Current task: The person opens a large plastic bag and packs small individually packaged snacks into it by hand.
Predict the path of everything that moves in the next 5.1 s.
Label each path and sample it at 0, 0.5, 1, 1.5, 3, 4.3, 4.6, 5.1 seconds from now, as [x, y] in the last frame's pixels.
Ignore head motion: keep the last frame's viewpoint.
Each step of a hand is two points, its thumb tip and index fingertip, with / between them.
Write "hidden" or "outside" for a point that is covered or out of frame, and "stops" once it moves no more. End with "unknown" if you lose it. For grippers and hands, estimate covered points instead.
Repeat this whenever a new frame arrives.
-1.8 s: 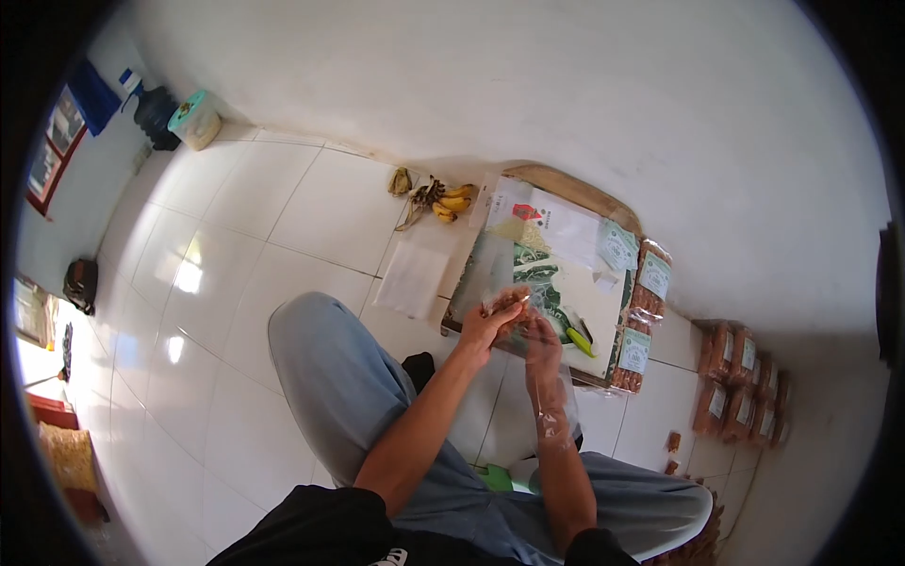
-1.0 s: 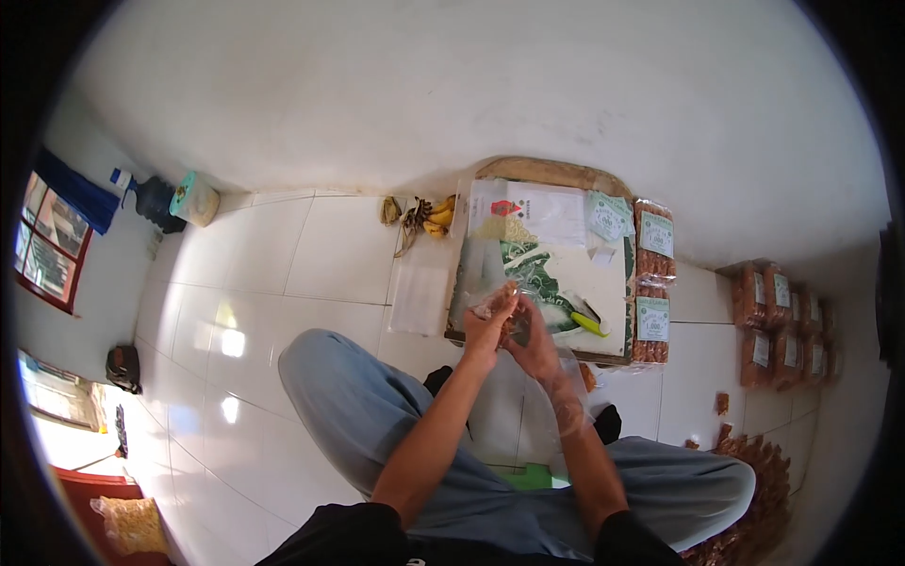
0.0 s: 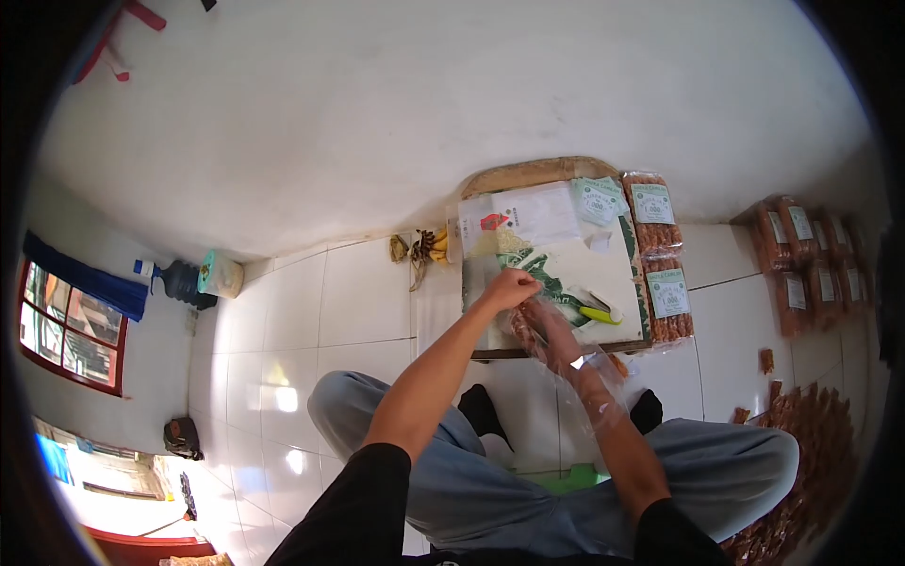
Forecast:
left hand: [541, 287]/[534, 285] [519, 280]/[508, 277] [504, 345]/[514, 304] [508, 346]/[511, 302] [510, 318]/[488, 308] [504, 314]/[502, 301] [507, 317]/[504, 303] [508, 314]/[498, 297]
right hand: [532, 316]/[527, 301] [533, 339]/[529, 305] [525, 356]/[529, 321] [518, 348]/[517, 336] [530, 334]/[530, 307] [522, 330]/[529, 300] [523, 329]/[526, 301] [532, 317]/[531, 303]

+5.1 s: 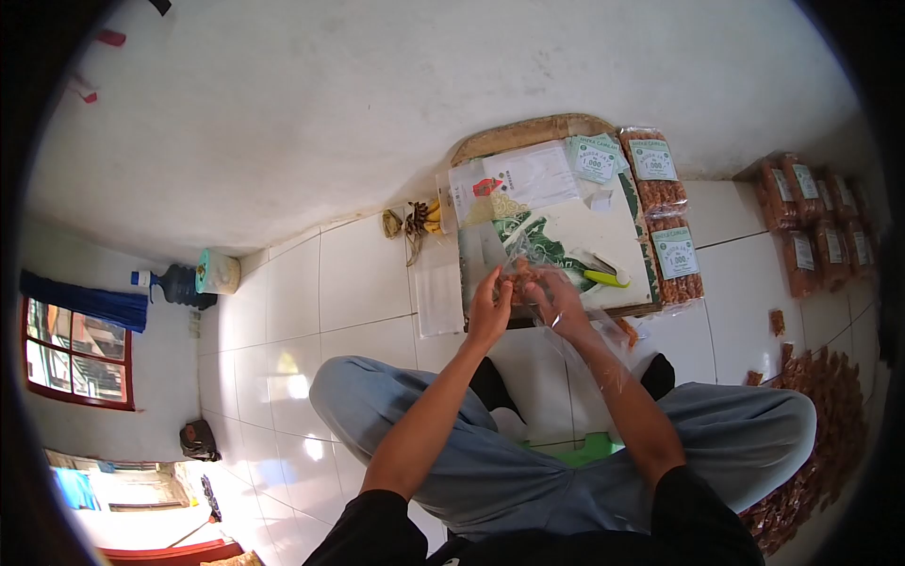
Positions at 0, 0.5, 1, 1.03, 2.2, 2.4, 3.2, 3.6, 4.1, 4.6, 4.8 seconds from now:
large clear plastic bag: [564, 317] [564, 314] [564, 310] [564, 310] [560, 321] [558, 322] [558, 312] [569, 326] [585, 326] stops
handful of small brown snack packets: hidden hidden hidden hidden hidden hidden hidden [732, 413] [732, 413] [739, 401] [763, 384]
left hand: [509, 282]/[498, 265] [516, 285]/[499, 266] [529, 294]/[520, 252] [530, 299]/[521, 251] [519, 330]/[531, 258] [525, 327]/[533, 257] [530, 332]/[540, 257] [532, 333]/[543, 265] [532, 331]/[546, 258] stops
right hand: [534, 285]/[532, 270] [532, 302]/[527, 273] [532, 292]/[524, 264] [532, 292]/[525, 265] [533, 314]/[527, 308] [530, 324]/[526, 316] [530, 290]/[529, 281] [569, 345]/[555, 308] [740, 392]/[748, 378] [732, 398]/[735, 388] [758, 381]/[773, 377]

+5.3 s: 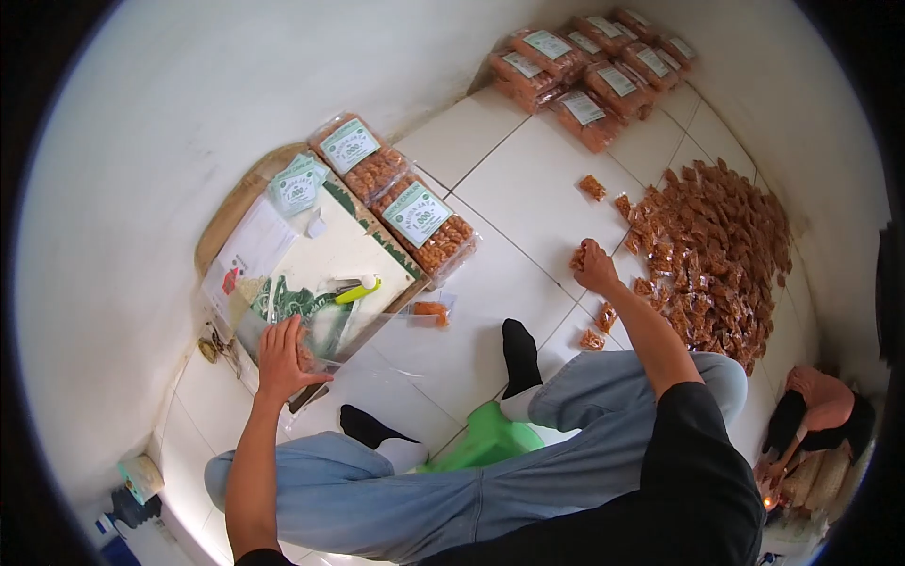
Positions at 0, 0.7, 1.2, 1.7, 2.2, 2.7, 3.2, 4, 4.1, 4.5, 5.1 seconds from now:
large clear plastic bag: [361, 344] [358, 341] [356, 340] [360, 350] [365, 346] [364, 345] [358, 340] [355, 355] [351, 358] stops
bunch of small brown snack packets: [304, 352] [302, 352] [301, 352] [301, 354] [300, 355] [300, 355] [299, 356] [296, 362] [296, 364] stops
handful of small brown snack packets: [581, 260] [578, 246] [560, 260] [556, 271] [568, 260] [546, 278] [519, 288] [437, 359] [423, 362] [379, 388] [321, 390]
right hand: [580, 270]/[583, 241] [581, 250]/[583, 230] [562, 266]/[565, 236] [568, 264]/[568, 248] [562, 267]/[567, 248] [547, 293]/[555, 266] [519, 300]/[525, 275] [459, 371]/[441, 340] [437, 370]/[428, 336] [405, 384]/[383, 356] [349, 385]/[336, 355]

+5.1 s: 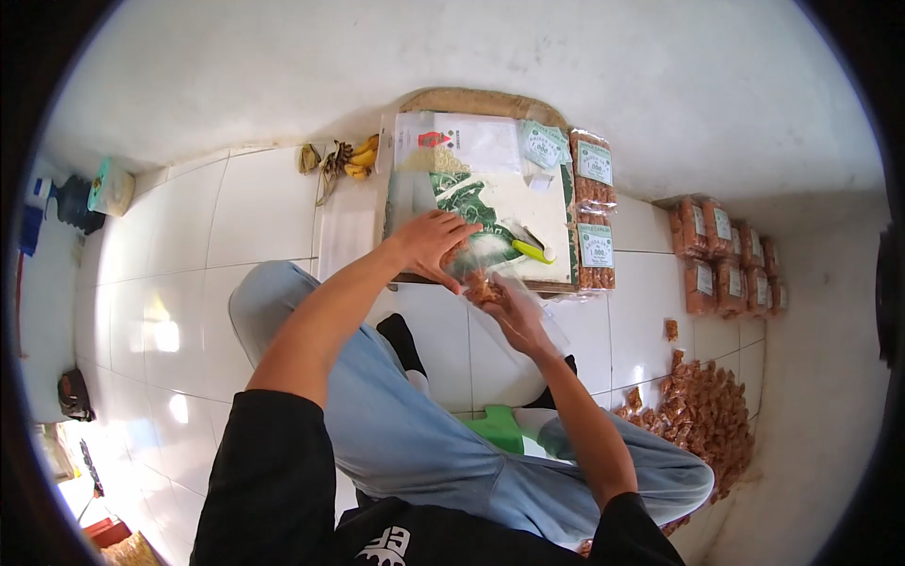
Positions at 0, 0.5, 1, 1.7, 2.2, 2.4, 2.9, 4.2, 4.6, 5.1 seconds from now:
large clear plastic bag: [506, 294] [507, 292] [504, 279] [502, 279] [498, 280] [497, 280] [495, 276] [486, 273] [497, 285] [503, 284]
bunch of small brown snack packets: [450, 255] [451, 259] [458, 254] [464, 255] [466, 252] [465, 254] [468, 254] [449, 254] [454, 247] [459, 246]
handful of small brown snack packets: [481, 290] [484, 259] [487, 256] [488, 253] [479, 254] [482, 255] [481, 252] [470, 251] [479, 254] [480, 256]
left hand: [454, 297]/[479, 224] [461, 299]/[475, 230] [475, 275]/[476, 224] [482, 275]/[481, 217] [481, 274]/[482, 217] [479, 276]/[482, 215] [479, 279]/[484, 215] [448, 232]/[442, 214] [459, 245]/[457, 225] [464, 243]/[459, 225]
right hand: [486, 306]/[491, 276] [484, 278]/[498, 249] [487, 272]/[502, 249] [493, 264]/[506, 245] [487, 276]/[495, 259] [489, 271]/[495, 251] [476, 271]/[480, 249] [474, 252]/[471, 234] [485, 278]/[486, 263] [494, 265]/[503, 255]

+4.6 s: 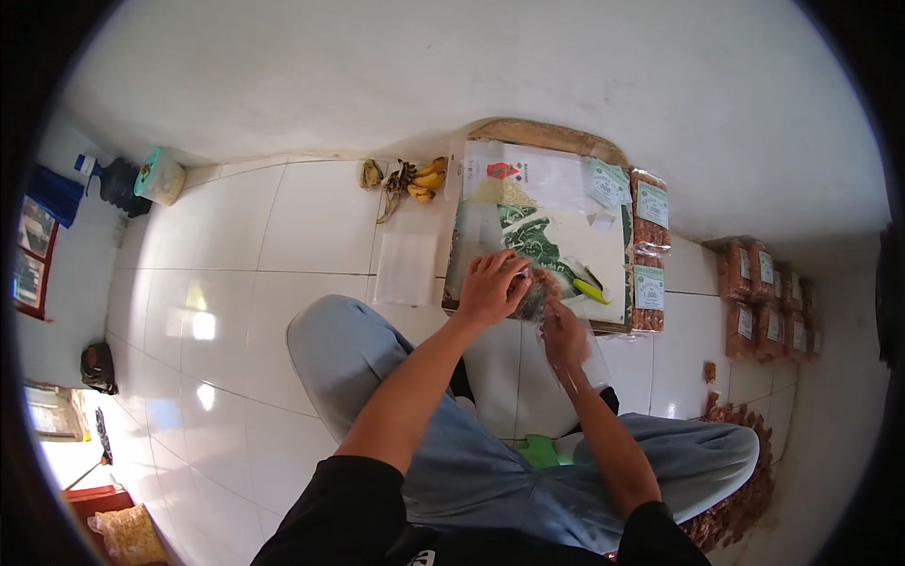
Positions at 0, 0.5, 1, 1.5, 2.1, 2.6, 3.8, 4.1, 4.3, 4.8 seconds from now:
large clear plastic bag: [557, 323] [563, 322] [564, 315] [550, 306] [542, 297] [546, 296] [531, 291] stops
bunch of small brown snack packets: [520, 283] [524, 281] [528, 277] [530, 275] [511, 272] [515, 271] [500, 259] [507, 258] [504, 264] [504, 249]
handful of small brown snack packets: [542, 290] [543, 293] [540, 284] [530, 281] [527, 279] [531, 278] [518, 267] [522, 267] [516, 273] [514, 259]
left hand: [525, 281]/[524, 261] [530, 279]/[526, 261] [537, 286]/[536, 246] [537, 292]/[545, 244] [515, 250]/[489, 231] [522, 254]/[501, 227] [500, 239]/[485, 225] [513, 230]/[502, 230] [512, 230]/[500, 233] [492, 237]/[477, 229]
right hand: [546, 315]/[547, 300] [556, 304]/[564, 294] [545, 280]/[541, 277] [540, 274]/[533, 267] [540, 267]/[538, 271] [538, 277]/[537, 268] [525, 288]/[533, 254] [524, 288]/[542, 250] [519, 288]/[536, 250] [521, 288]/[530, 265]

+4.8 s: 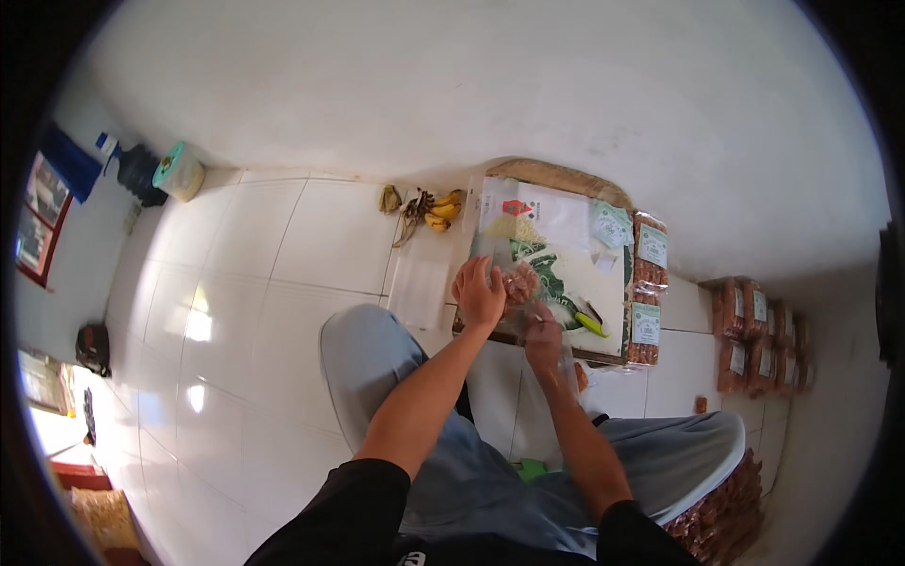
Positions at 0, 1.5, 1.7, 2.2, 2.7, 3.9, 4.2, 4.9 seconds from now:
bunch of small brown snack packets: [515, 280] [506, 273] [509, 274] [515, 272] [517, 279] [525, 276] [524, 275] [534, 275]
left hand: [505, 269]/[491, 260] [495, 292]/[481, 288] [499, 296]/[486, 291] [512, 297]/[500, 294] [508, 285]/[503, 294] [509, 284]/[511, 294] [506, 283]/[510, 295] [517, 299]/[518, 264]
right hand: [527, 318]/[537, 297] [514, 314]/[512, 301] [509, 312]/[508, 305] [515, 314]/[515, 307] [511, 322]/[506, 317] [536, 309]/[524, 307] [527, 307]/[530, 300] [528, 299]/[531, 286]

